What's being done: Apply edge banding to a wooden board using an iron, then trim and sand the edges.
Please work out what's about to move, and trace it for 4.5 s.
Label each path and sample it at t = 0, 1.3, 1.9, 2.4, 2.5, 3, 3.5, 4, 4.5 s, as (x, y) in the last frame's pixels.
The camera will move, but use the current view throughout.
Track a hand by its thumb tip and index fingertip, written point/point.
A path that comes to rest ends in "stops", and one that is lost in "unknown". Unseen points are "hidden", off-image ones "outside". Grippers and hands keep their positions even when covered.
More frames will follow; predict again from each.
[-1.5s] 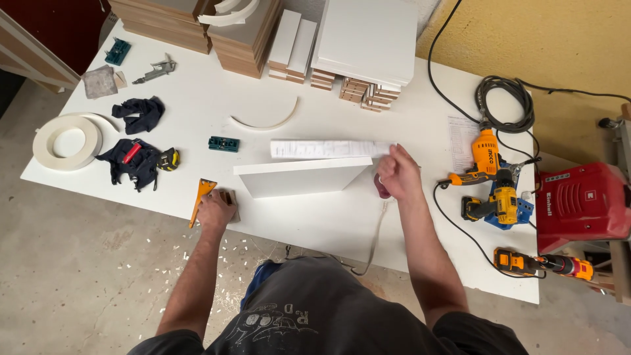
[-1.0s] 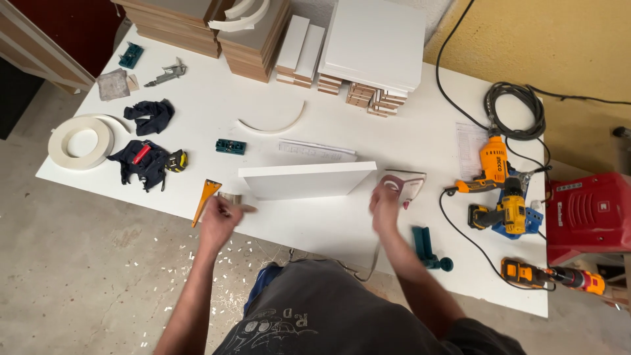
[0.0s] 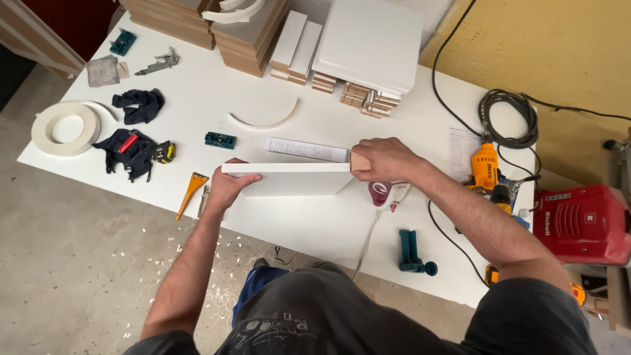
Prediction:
white square board: (291, 178) (275, 180) (292, 178) (284, 179) (282, 179) (297, 180) (287, 181) (282, 178) (290, 179)
small wooden block: (359, 162) (281, 174) (309, 172) (332, 170) (317, 170) (243, 166) (256, 167) (336, 168) (332, 194)
right hand: (356, 176)/(353, 155) (280, 184)/(277, 160) (385, 184)/(388, 164) (333, 182)/(332, 161) (316, 182)/(316, 161) (237, 180)/(243, 157) (251, 180)/(253, 157) (338, 177)/(339, 158) (345, 229)/(345, 224)

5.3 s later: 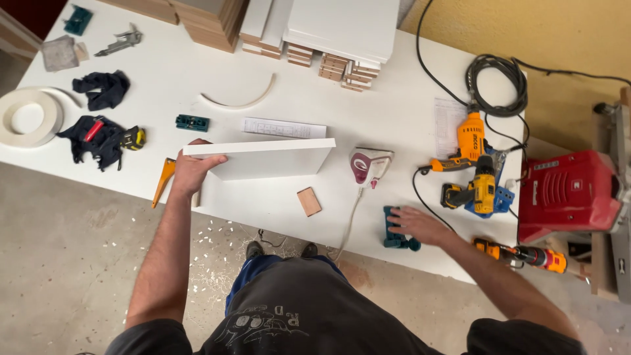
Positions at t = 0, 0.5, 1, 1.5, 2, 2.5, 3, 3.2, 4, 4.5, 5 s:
white square board: (262, 158) (264, 160) (266, 159) (277, 158) (268, 160) (261, 158) (259, 161) (252, 162) (248, 163) (265, 160) (267, 160)
teal end cutter with knob: (397, 231) (378, 236) (227, 184) (184, 171) (188, 151) (189, 150) (183, 151) (167, 164) (132, 170) (291, 106) (314, 122)
left hand: (228, 162)/(215, 153) (229, 164)/(215, 154) (213, 168)/(205, 154) (211, 163)/(208, 155) (212, 165)/(208, 159) (170, 133)/(190, 142) (183, 148)/(185, 150) (155, 175)/(144, 147) (106, 158)/(135, 143) (298, 128)/(306, 103) (315, 140)/(324, 125)
right hand: (405, 227)/(388, 228) (384, 242)/(375, 226) (239, 192)/(239, 172) (200, 183)/(196, 161) (203, 167)/(204, 144) (203, 167)/(211, 148) (193, 173)/(206, 150) (189, 157)/(205, 143) (290, 161)/(294, 145) (305, 156)/(316, 145) (303, 156)/(315, 149)

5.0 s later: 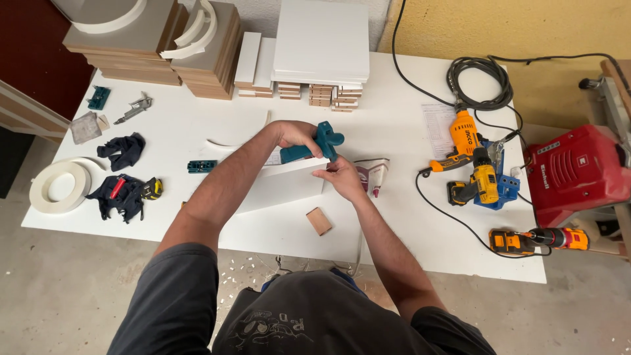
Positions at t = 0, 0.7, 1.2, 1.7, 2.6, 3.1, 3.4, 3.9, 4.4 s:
white square board: (280, 183) (267, 190) (263, 190) (261, 188) (270, 181) (276, 213) (279, 224) (281, 217) (283, 217)
small wooden block: (318, 221) (318, 221) (318, 221) (318, 221) (318, 221) (338, 220) (383, 227) (381, 221) (379, 224)
teal end cutter with knob: (317, 144) (327, 159) (329, 163) (343, 152) (423, 241) (417, 234) stops
left hand: (321, 159)/(327, 145) (318, 173)/(312, 162) (319, 173)/(310, 163) (323, 179)/(316, 132) (302, 176)/(316, 152) (286, 214)/(295, 207) (297, 259)/(302, 248) (297, 257)/(303, 249) (237, 202)/(237, 191)
right hand: (312, 175)/(322, 167) (316, 174)/(326, 173) (329, 173)/(333, 155) (341, 168)/(350, 146) (403, 245)/(427, 254) (332, 230)/(344, 219) (377, 235)/(391, 234) (372, 226)/(389, 225) (374, 237)/(376, 244)

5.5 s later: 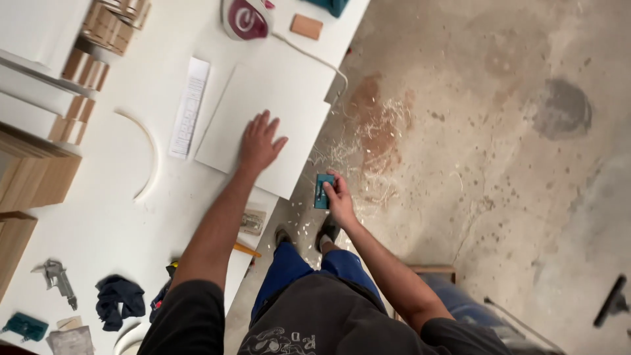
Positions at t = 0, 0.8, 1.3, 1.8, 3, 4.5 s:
teal rectangular edge trimmer: (323, 191) (291, 203) (296, 192) (324, 124) (283, 214) (168, 213)
worn folded sandpaper: (252, 221) (252, 221) (252, 221) (252, 221) (252, 221) (252, 128)
left hand: (286, 138)/(277, 119) (285, 141)/(274, 117) (284, 142)/(275, 116) (287, 149)/(286, 124) (288, 216)/(287, 199) (248, 136)/(247, 138)
right hand: (326, 185)/(329, 171) (288, 198)/(296, 188) (291, 182)/(299, 175) (320, 112)/(329, 107) (284, 218)/(290, 204) (307, 38)/(311, 30)

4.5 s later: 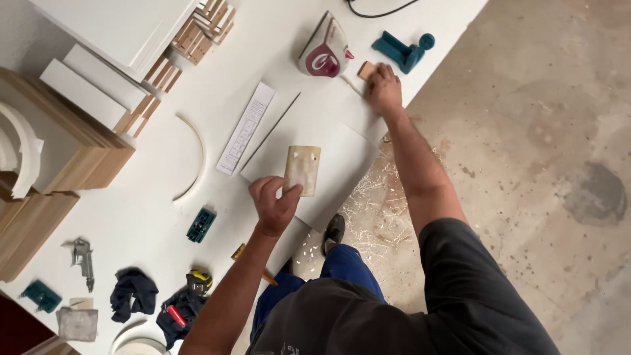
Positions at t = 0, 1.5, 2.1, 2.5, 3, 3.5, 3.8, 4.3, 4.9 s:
small wooden block: (368, 72) (300, 326) (303, 320) (305, 293) (321, 272) (347, 246) (338, 240) (351, 204) (340, 219)
worn folded sandpaper: (302, 171) (296, 294) (321, 309) (309, 281) (324, 264) (347, 243) (341, 238) (353, 203) (342, 219)
left hand: (301, 185)/(300, 188) (294, 309)/(306, 288) (305, 317)/(311, 302) (309, 272)/(312, 270) (324, 266)/(324, 256) (342, 176)/(338, 151) stops
right hand: (368, 89)/(373, 82) (291, 323)/(308, 305) (311, 328)/(332, 296) (298, 302)/(301, 286) (314, 276)/(317, 265) (354, 243)/(359, 233) (326, 240)/(335, 233) (340, 206)/(347, 199) (328, 221)/(331, 216)

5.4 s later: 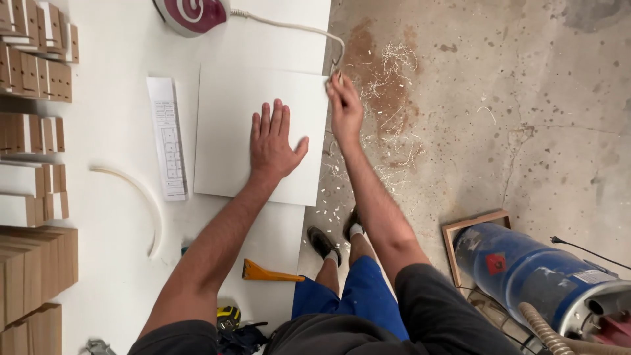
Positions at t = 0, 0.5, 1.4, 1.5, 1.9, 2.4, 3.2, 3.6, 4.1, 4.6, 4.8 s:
small wooden block: (336, 84) (335, 113) (327, 174) (324, 200) (324, 178) (279, 244) stops
worn folded sandpaper: (338, 81) (337, 110) (329, 172) (325, 197) (326, 176) (288, 240) stops
orange scraper: (268, 273) (268, 273) (268, 273) (268, 273) (268, 273) (268, 273) (306, 233) (309, 221) (320, 159) (351, 88) (377, 107)
right hand: (330, 93)/(334, 81) (327, 122)/(329, 111) (316, 182)/(315, 173) (316, 209)/(316, 200) (317, 188)/(315, 178) (271, 270)/(262, 267) (307, 226)/(306, 236) (310, 212)/(307, 218) (321, 150)/(315, 153) (355, 79)/(346, 82) (378, 106)/(373, 106)

